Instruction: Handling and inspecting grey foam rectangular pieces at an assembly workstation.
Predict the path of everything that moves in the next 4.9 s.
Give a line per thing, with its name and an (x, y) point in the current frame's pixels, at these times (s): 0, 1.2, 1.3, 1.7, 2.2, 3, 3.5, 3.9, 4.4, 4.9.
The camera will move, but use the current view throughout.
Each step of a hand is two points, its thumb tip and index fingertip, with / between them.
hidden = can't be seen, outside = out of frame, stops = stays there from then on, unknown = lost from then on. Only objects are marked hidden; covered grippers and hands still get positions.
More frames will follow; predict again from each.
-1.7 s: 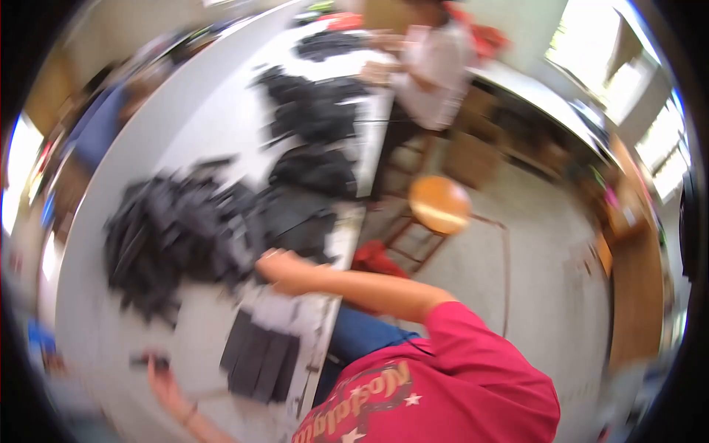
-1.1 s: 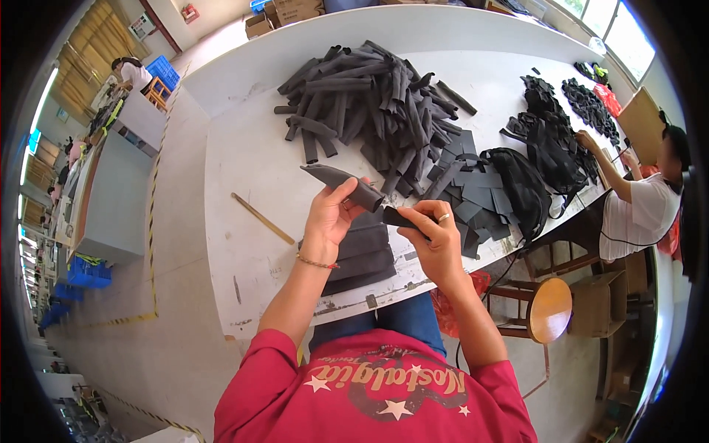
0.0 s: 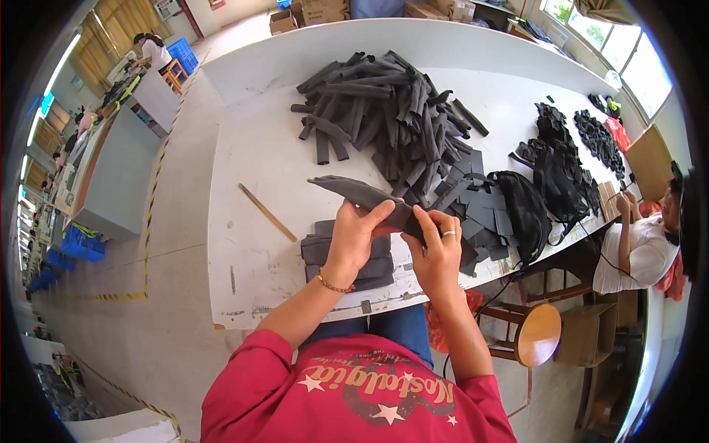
grey fabric sleeve: (360, 195) (346, 199) (346, 201) (341, 206) (342, 201) (369, 217) (362, 226) (361, 228) (334, 208) (349, 225)
left hand: (391, 205)/(389, 194) (361, 184)/(377, 173) (369, 191)/(387, 181) (373, 203)/(390, 195) (364, 191)/(386, 180) (292, 190)/(303, 183) (335, 212)/(328, 214) (316, 213)/(294, 183) (302, 195)/(304, 196) (325, 223)/(320, 220)
right hand: (409, 235)/(416, 209) (408, 239)/(415, 233) (406, 238)/(412, 232) (398, 238)/(400, 233) (388, 226)/(398, 223) (414, 225)/(416, 225) (413, 225)/(415, 229) (410, 231)/(413, 235) (386, 196)/(386, 194) (386, 218)/(390, 213)

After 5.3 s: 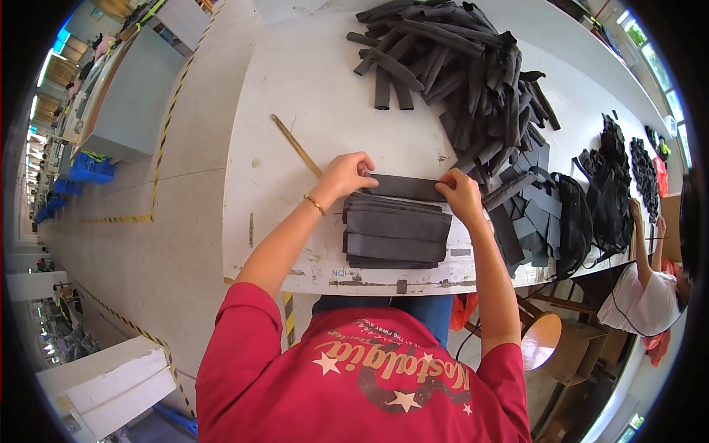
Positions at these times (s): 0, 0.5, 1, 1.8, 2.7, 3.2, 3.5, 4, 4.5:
grey fabric sleeve: (405, 188) (409, 189) (396, 225) stops
grey fabric sleeve: (382, 90) (382, 90) (381, 85) (415, 133) (441, 157) (444, 162) (440, 169) (440, 157) (450, 150)
flat dark foam strip: hidden hidden (485, 246) (477, 215) (477, 210) (480, 202) (464, 202) (456, 206) (457, 205)
left hand: (373, 182)/(369, 172) (377, 184)/(372, 173) (384, 87)/(367, 83) (418, 131)/(424, 130) (447, 157)/(447, 149) (469, 183)/(461, 163) (462, 168)/(462, 142) (467, 163)/(465, 157) (470, 163)/(469, 171)
right hand: (440, 186)/(446, 182) (439, 188)/(448, 179) (496, 240)/(512, 228) (468, 231)/(489, 226) (473, 226)/(487, 212) (476, 213)/(497, 198) (462, 212)/(478, 198) (448, 222)/(465, 209) (446, 222)/(456, 213)

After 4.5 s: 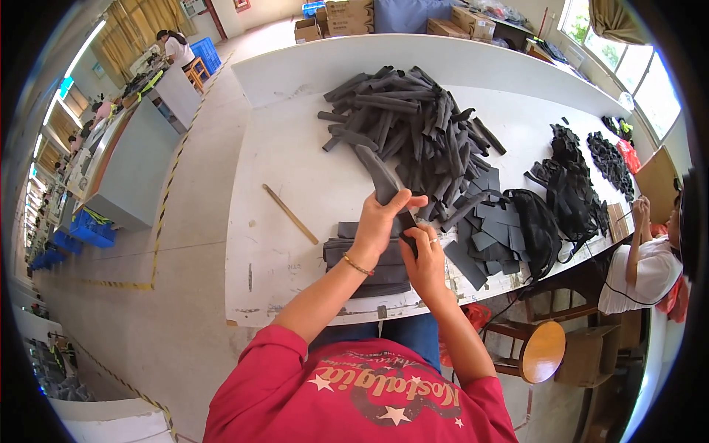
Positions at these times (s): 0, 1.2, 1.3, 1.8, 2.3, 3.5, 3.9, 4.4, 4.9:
grey fabric sleeve: (382, 181) (372, 191) (368, 185) (369, 198) (373, 200) (373, 210) (365, 210) (388, 222) (380, 225)
left hand: (406, 190)/(410, 198) (404, 194)/(412, 213) (403, 196)/(416, 218) (403, 205)/(413, 215) (387, 183)/(400, 183) (393, 208)/(410, 207) (375, 196)/(394, 194) (364, 195)/(379, 185) (361, 193)/(369, 198)
right hand: (403, 243)/(408, 233) (399, 246)/(404, 237) (398, 244)/(402, 233) (404, 251)/(410, 238) (411, 251)/(421, 242) (414, 251)/(416, 246) (415, 240)/(420, 244) (428, 240)/(429, 242) (421, 243)/(420, 246)

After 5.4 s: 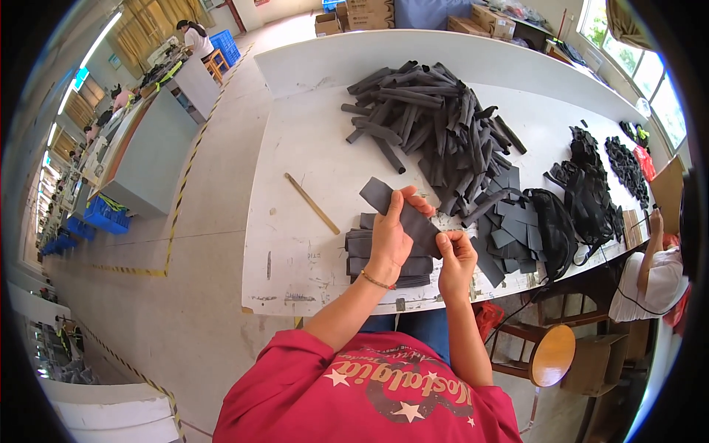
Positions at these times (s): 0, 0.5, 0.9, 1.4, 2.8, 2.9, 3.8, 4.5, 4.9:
grey fabric sleeve: (404, 217) (404, 214) (406, 200) (398, 226) (378, 222) stops
grey fabric sleeve: (378, 130) (378, 130) (378, 130) (378, 130) (430, 191) (432, 192) (439, 193) (404, 187) (406, 189)
flat dark foam strip: hidden hidden hidden hidden (463, 237) (465, 232) (474, 228) (443, 233) (444, 234)
left hand: (395, 192)/(414, 190) (383, 188)/(404, 183) (377, 181)/(378, 178) (378, 209)/(373, 208) (432, 195)/(438, 190) (435, 198)/(442, 192) (448, 207)/(452, 195) (440, 199)/(449, 208) (442, 199)/(450, 210)
right hand: (441, 235)/(440, 239) (447, 230)/(445, 231) (441, 202)/(439, 204) (432, 227)/(441, 220) (463, 252)/(474, 232) (469, 246)/(477, 232) (470, 238)/(480, 223) (439, 248)/(448, 237) (441, 253)/(450, 245)

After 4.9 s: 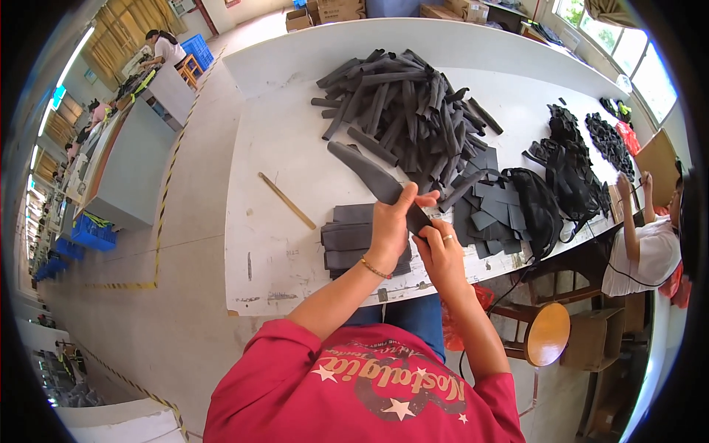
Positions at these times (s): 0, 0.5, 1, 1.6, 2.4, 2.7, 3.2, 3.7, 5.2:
grey fabric sleeve: (373, 177) (372, 187) (372, 185) (370, 190) (366, 192) (366, 190) (383, 200) (391, 200) (344, 214)
left hand: (412, 185)/(422, 195) (404, 186)/(408, 189) (401, 176)/(406, 186) (376, 164)/(389, 165) (383, 182)/(400, 179) (380, 182)/(399, 177) (374, 184)/(393, 178) (354, 175)/(361, 173) (346, 154)/(347, 157)
right hand: (417, 240)/(425, 230) (412, 244)/(420, 236) (414, 247)/(422, 240) (415, 239)/(420, 232) (415, 227)/(417, 222) (405, 223)/(415, 219) (427, 219)/(424, 219) (425, 218)/(426, 219) (492, 223)/(495, 217)

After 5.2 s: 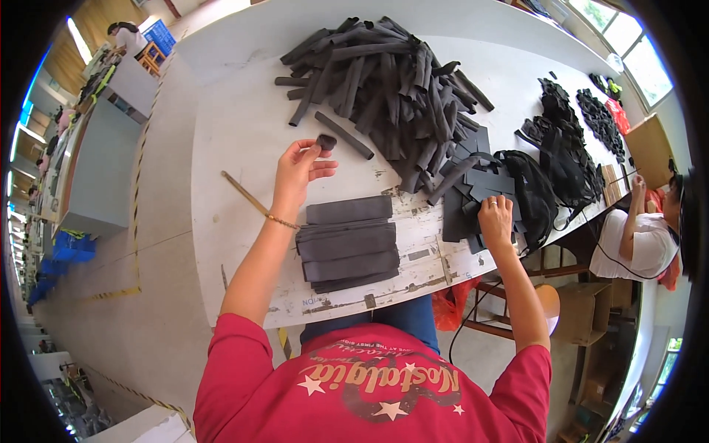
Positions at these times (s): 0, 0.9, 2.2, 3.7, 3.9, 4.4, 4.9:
grey fabric sleeve: (326, 143) (380, 176) (356, 191) (338, 199) (342, 205) (349, 213) (345, 221)
flat dark foam strip: (483, 227) (425, 234) (420, 241) (411, 248) hidden hidden hidden
left hand: (318, 144)/(319, 147) (376, 189)/(388, 178) (362, 186)/(367, 178) (375, 201)/(401, 202) (385, 212)/(407, 212) (361, 197)/(386, 187) (359, 210)/(384, 202)
right hand: (485, 210)/(487, 204) (418, 218)/(425, 215) (418, 256)/(426, 229) (402, 251)/(409, 246) (395, 254)/(400, 246) (412, 252)/(421, 250) (403, 253)/(411, 250)

